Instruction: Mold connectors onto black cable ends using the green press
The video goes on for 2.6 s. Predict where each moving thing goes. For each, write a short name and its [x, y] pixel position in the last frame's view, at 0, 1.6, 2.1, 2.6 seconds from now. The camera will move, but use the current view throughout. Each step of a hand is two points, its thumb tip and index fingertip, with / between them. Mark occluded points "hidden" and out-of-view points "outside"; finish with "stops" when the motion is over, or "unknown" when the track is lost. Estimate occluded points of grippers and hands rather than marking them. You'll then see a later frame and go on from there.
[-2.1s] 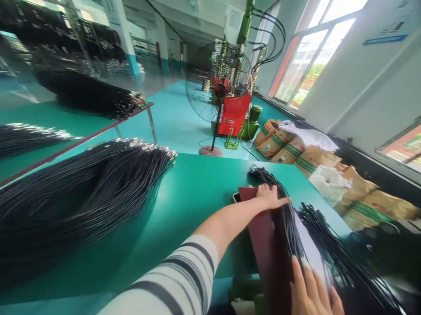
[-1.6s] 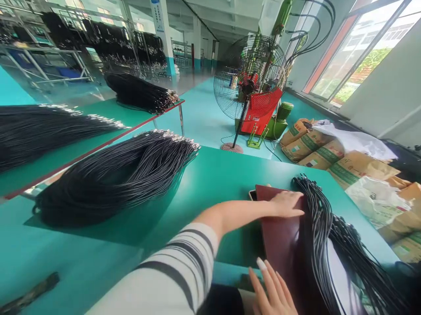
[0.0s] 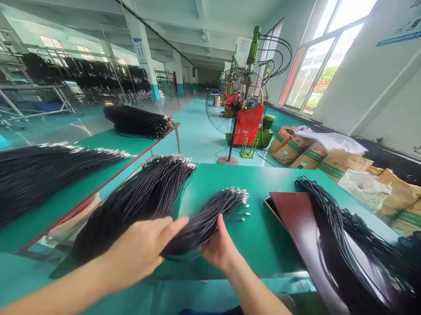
black cable bundle with metal tips: [187, 234] hidden outside outside

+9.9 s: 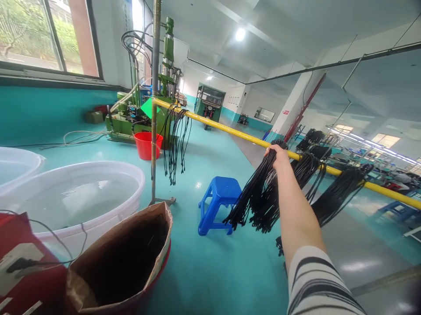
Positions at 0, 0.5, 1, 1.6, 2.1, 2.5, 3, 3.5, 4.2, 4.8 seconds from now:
folded black cable bundle: [264, 175] [265, 179] [259, 199] hidden hidden hidden hidden hidden hidden hidden
right hand: [269, 144]/[272, 146] [276, 150]/[275, 152] [170, 204]/[163, 196] unknown

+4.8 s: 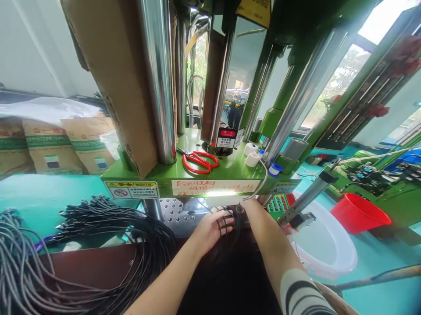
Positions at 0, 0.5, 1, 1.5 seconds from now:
small bunch of black cables: [225, 223] [235, 235] outside [78, 215]
metal mold insert bar: hidden [224, 203] [209, 204] [221, 237]
left hand: [226, 211]/[227, 208] [233, 216]/[242, 218] outside [86, 202]/[97, 203]

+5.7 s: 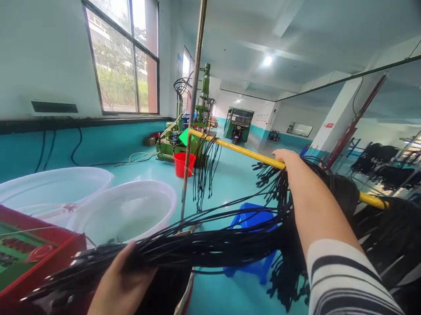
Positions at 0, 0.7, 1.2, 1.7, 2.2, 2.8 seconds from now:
black cable bundle with molded ends: [224, 248] [233, 260] [226, 266] [230, 209] [261, 188] [261, 188]
left hand: [141, 245]/[144, 233] [150, 258]/[161, 242] [154, 269]/[163, 255] [185, 271]/[197, 264] outside/[176, 309] outside
right hand: [270, 159]/[269, 154] [324, 238]/[336, 228] [294, 257]/[259, 206] [271, 149]/[259, 152] [262, 153]/[261, 156] [264, 152]/[262, 160]

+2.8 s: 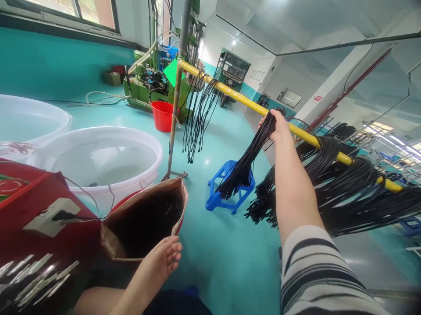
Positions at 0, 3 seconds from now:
black cable bundle with molded ends: [258, 144] [278, 165]
left hand: [179, 239]/[179, 238] outside/[126, 314]
right hand: [270, 107]/[267, 116] [293, 144]/[300, 138]

